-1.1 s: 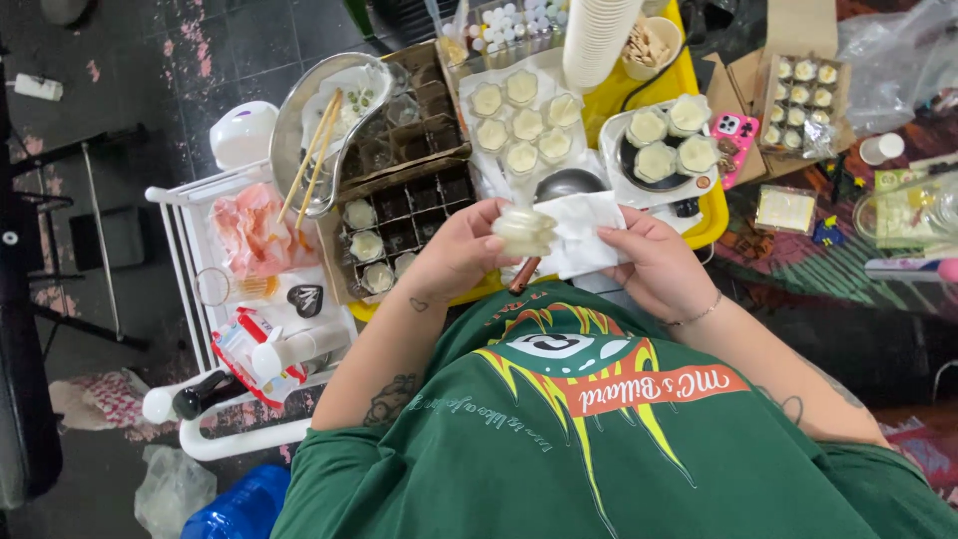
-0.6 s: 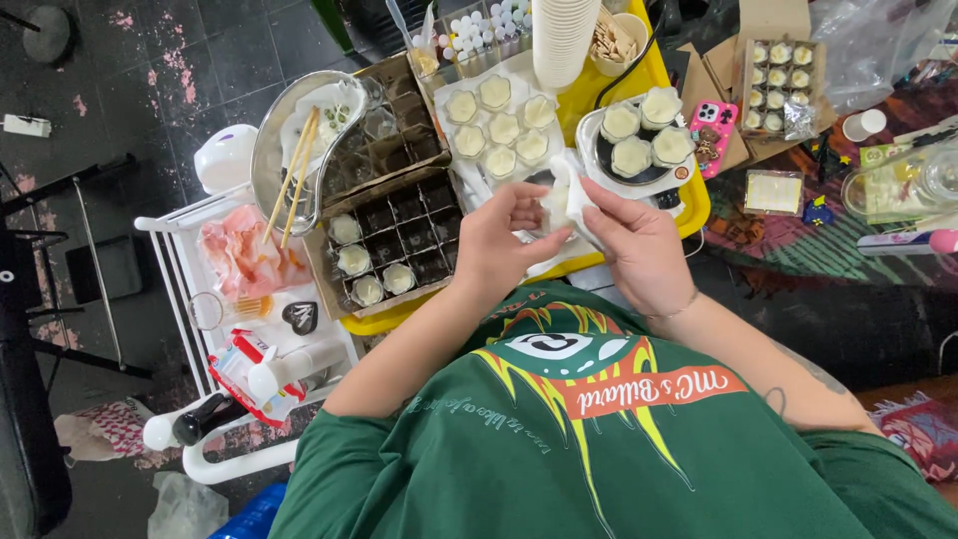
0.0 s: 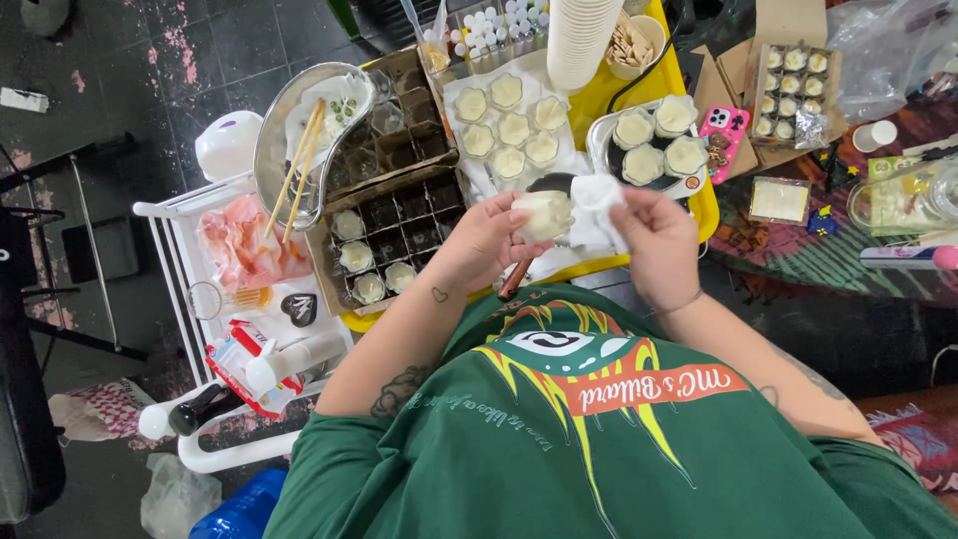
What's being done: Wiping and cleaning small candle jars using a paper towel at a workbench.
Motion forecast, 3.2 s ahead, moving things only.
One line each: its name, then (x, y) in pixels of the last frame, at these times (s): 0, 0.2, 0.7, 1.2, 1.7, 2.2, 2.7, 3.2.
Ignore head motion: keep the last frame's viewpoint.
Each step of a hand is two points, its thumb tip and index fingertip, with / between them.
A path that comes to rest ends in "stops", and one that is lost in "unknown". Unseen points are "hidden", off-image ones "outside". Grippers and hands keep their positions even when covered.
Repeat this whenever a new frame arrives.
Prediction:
small glass candle jar with cream wax: (543, 216) (541, 224) (545, 208) (534, 221) (523, 245) (544, 224) (565, 239) (545, 235)
white paper towel: (597, 210) (601, 203) (573, 201) (588, 213) (591, 197) (574, 225) (590, 230) (561, 228)
left hand: (524, 210)/(540, 202) (518, 214)/(546, 208) (528, 202)/(545, 188) (515, 205)/(545, 204) (496, 225)/(550, 227) (529, 235)/(539, 204) (550, 268)/(552, 219) (547, 262)/(545, 216)
right hand: (615, 212)/(616, 194) (629, 207)/(624, 179) (585, 223)/(580, 203) (605, 197)/(606, 184) (618, 196)/(621, 183) (582, 232)/(580, 211) (596, 218)/(593, 204) (573, 251)/(569, 229)

